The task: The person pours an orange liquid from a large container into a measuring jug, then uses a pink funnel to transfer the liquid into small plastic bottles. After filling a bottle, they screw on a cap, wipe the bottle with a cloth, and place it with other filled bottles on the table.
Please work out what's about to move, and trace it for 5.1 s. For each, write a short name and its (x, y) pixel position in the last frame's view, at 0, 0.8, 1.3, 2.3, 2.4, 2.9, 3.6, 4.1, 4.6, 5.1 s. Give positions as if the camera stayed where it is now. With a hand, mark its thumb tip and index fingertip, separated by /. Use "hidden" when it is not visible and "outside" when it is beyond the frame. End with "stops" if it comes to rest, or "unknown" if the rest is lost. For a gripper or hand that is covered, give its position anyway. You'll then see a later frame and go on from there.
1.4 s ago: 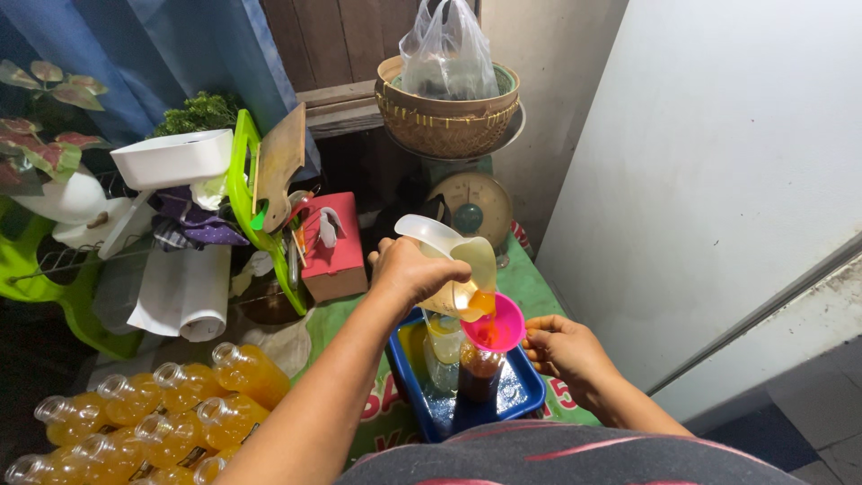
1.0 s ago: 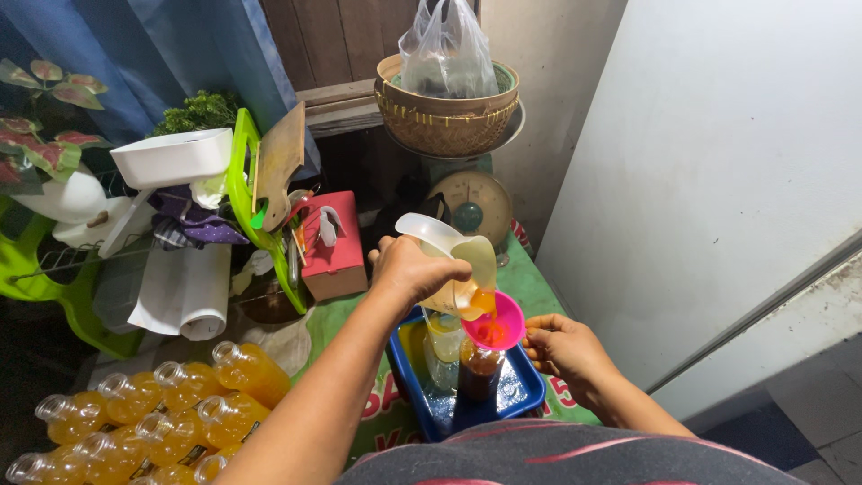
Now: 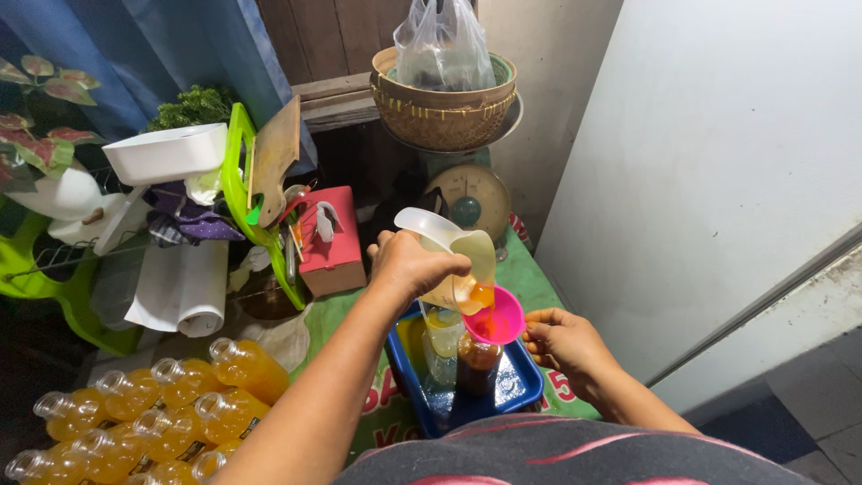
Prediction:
translucent measuring jug: (457, 269) (442, 268) (410, 265) (393, 265) (406, 244) (471, 244) (576, 247) (574, 289) (564, 307) (518, 356)
pink funnel: (494, 315) (494, 315) (494, 315) (494, 315) (494, 315) (494, 315) (485, 315) (482, 314) (473, 321) (439, 324)
plastic bottle of orange drink: (478, 361) (478, 361) (478, 361) (478, 361) (478, 361) (478, 361) (474, 362) (468, 355) (464, 358) (429, 371)
left hand: (464, 270)/(420, 247) (443, 258)/(438, 253) (401, 248)/(402, 249) (381, 259)/(380, 260) (393, 234)/(394, 234) (462, 218)/(464, 224) (483, 381)/(449, 337) (494, 347)/(468, 329) (489, 345)/(469, 326) (461, 344)/(436, 328)
right hand: (531, 328)/(524, 323) (530, 329)/(522, 323) (539, 314)/(536, 318) (550, 264)/(545, 262) (544, 232)/(540, 231) (509, 221)/(505, 231) (630, 253)/(621, 260) (621, 299)/(616, 307) (609, 321)/(603, 327) (548, 381)/(543, 380)

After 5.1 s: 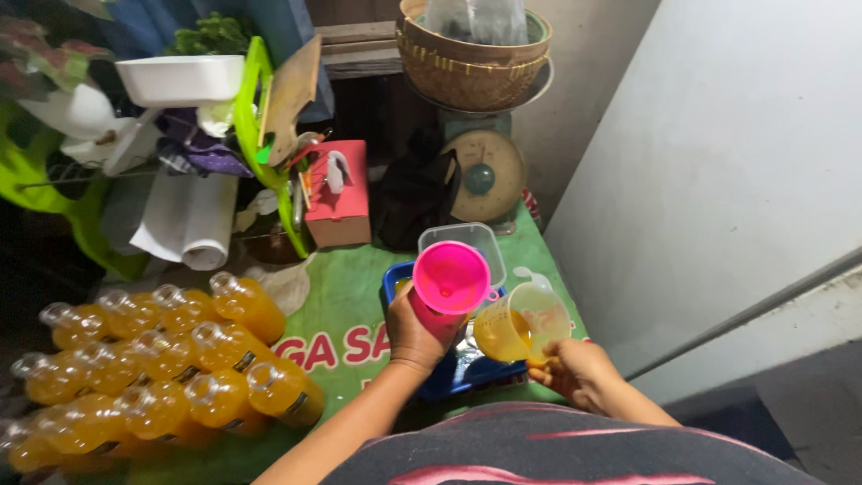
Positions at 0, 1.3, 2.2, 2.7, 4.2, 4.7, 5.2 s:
translucent measuring jug: (521, 322) (485, 329) stops
pink funnel: (451, 278) (426, 265) (419, 281) (435, 280) hidden hidden hidden
plastic bottle of orange drink: (438, 321) (421, 306) (417, 323) (431, 322) (456, 268) (460, 267) (458, 236)
left hand: (470, 300)/(446, 283) (448, 290)/(427, 275) (441, 305)/(418, 289) (457, 301)/(435, 284) (462, 260)/(443, 245) (472, 257)/(450, 240) (469, 308)/(436, 212)
right hand: (548, 348)/(543, 348) (510, 333)/(515, 338) (502, 358)/(505, 345) (478, 273)/(480, 283) (459, 315)/(455, 248) (446, 302)/(457, 241) (445, 249)/(474, 195)

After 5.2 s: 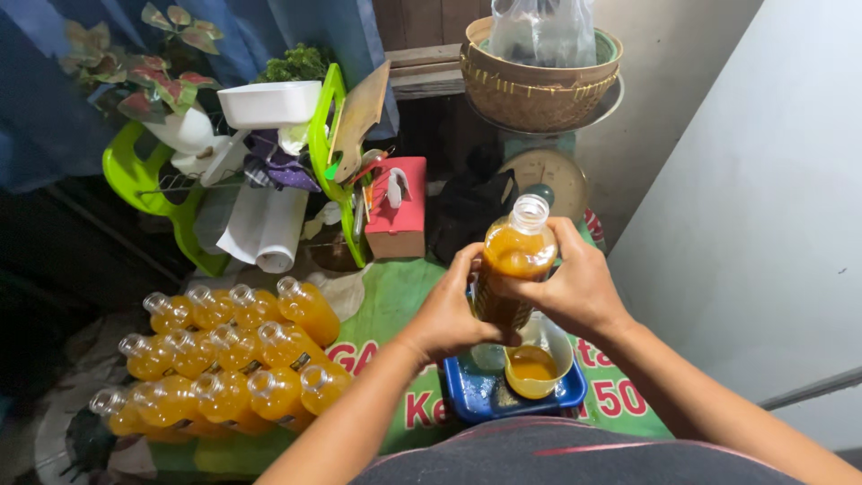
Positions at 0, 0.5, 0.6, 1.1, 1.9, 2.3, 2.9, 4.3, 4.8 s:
plastic bottle of orange drink: (513, 269) (415, 210) (389, 208) (352, 225) (259, 240) (276, 223) (313, 190) (387, 226) (400, 244)
white wiping tissue: (294, 140) (294, 140) (294, 140) (294, 140) (298, 148) (320, 104) (459, 237) (508, 253) (487, 311)
small crumpled white tissue: hidden hidden hidden hidden hidden (316, 198) hidden (368, 312) (368, 312)
left hand: (521, 342)/(493, 242) (492, 266)/(456, 219) (476, 266)/(442, 221) (444, 288)/(421, 241) (369, 296)/(346, 254) (381, 273)/(356, 233) (411, 243)/(372, 201) (471, 277)/(439, 227) (479, 282)/(441, 240)
right hand: (500, 281)/(533, 227) (455, 265)/(478, 200) (454, 265)/(464, 211) (437, 224)/(417, 202) (282, 162)/(287, 159) (340, 91)/(347, 83) (476, 210)/(466, 209) (503, 233)/(487, 234) (483, 272)/(465, 277)

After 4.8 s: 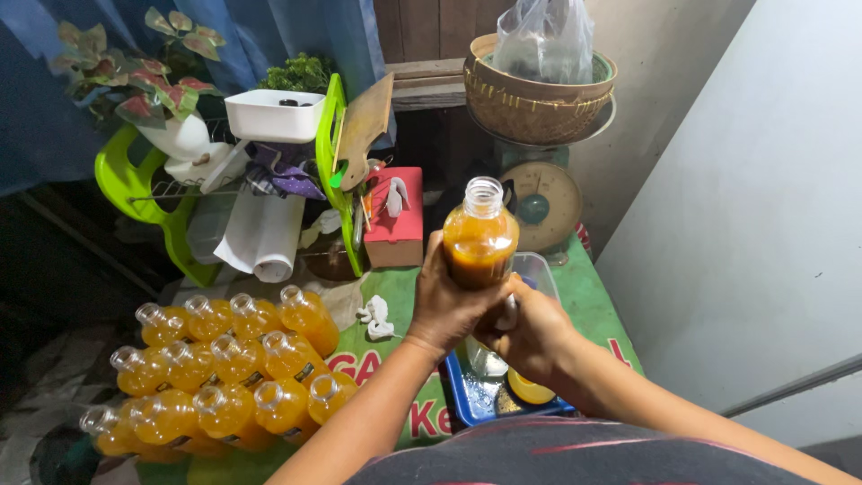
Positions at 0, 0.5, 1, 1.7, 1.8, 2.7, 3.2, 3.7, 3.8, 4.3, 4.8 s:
plastic bottle of orange drink: (480, 242) (480, 242) (438, 269) (393, 301) (380, 314) (317, 332) (337, 347) stops
white wiping tissue: (506, 313) (498, 328) (503, 212) (385, 240) (368, 247) (302, 305) (355, 284) (363, 313) (354, 297) (393, 274) (478, 307)
small crumpled white tissue: (376, 318) (376, 318) (376, 318) (376, 318) (376, 318) (376, 318) (376, 318) (372, 317) (371, 310) (424, 261) (478, 328)
left hand: (513, 283)/(472, 242) (513, 284)/(473, 238) (474, 301)/(429, 258) (419, 348)/(373, 281) (375, 351)/(347, 293) (300, 341)/(294, 311) (297, 335)/(295, 306) (304, 314)/(300, 291) (318, 296)/(309, 277) (402, 269)/(408, 261) (478, 301)/(477, 294)
right hand: (505, 274)/(486, 279) (493, 303)/(471, 313) (483, 262)/(477, 229) (380, 296)/(392, 270) (366, 306)/(379, 277) (315, 348)/(317, 328) (367, 299)/(366, 282) (379, 324)/(384, 320) (370, 304)/(370, 298) (400, 296)/(405, 272) (487, 320)/(489, 315)

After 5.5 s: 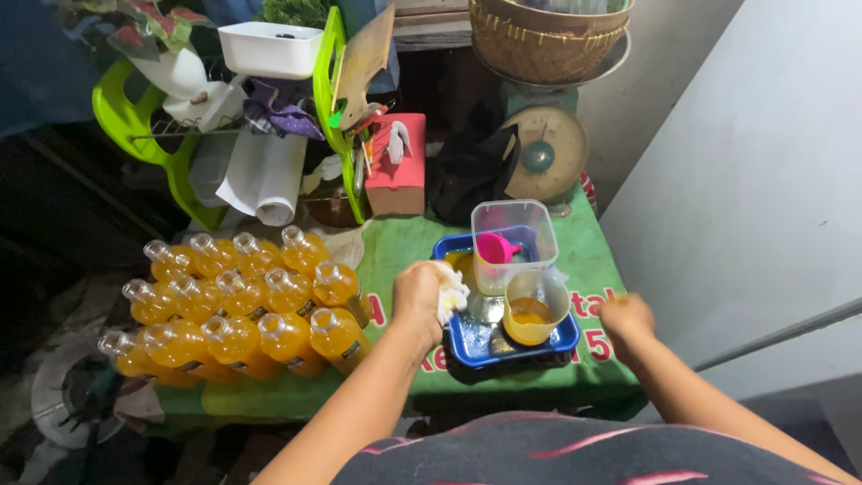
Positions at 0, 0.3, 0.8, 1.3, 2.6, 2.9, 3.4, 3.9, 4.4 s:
translucent measuring jug: (535, 307) (535, 307) (541, 303) (569, 299) (561, 297) stops
pink funnel: (494, 249) (494, 249) (502, 245) (537, 241) (508, 237) stops
white wiping tissue: (451, 291) (462, 310) (468, 300) (477, 300) (479, 296) (502, 270) (529, 271) (514, 244) (504, 256)
small crumpled white tissue: (448, 307) (459, 324) (463, 312) (474, 311) (475, 315) (508, 287) (532, 286) (519, 260) (511, 281)
blue plastic tray: (504, 298) (512, 292) (514, 295) (544, 291) stops
clear square plastic container: (512, 245) (512, 245) (522, 240) (557, 236) (529, 226) stops
left hand: (442, 267)/(450, 266) (473, 265)/(469, 277) (470, 270)/(472, 271) (478, 272)/(480, 273) (475, 283)/(474, 271) (495, 276)/(500, 261) (520, 271)/(521, 263) (498, 238)/(489, 227) (516, 249)/(519, 241)
right hand: (598, 304)/(604, 306) (571, 336)/(572, 346) (566, 345)/(561, 344) (592, 346)/(588, 346) (586, 245)/(593, 261) (578, 267)/(589, 274) (537, 265)/(526, 262) (543, 246)/(532, 236) (509, 269)/(509, 243)

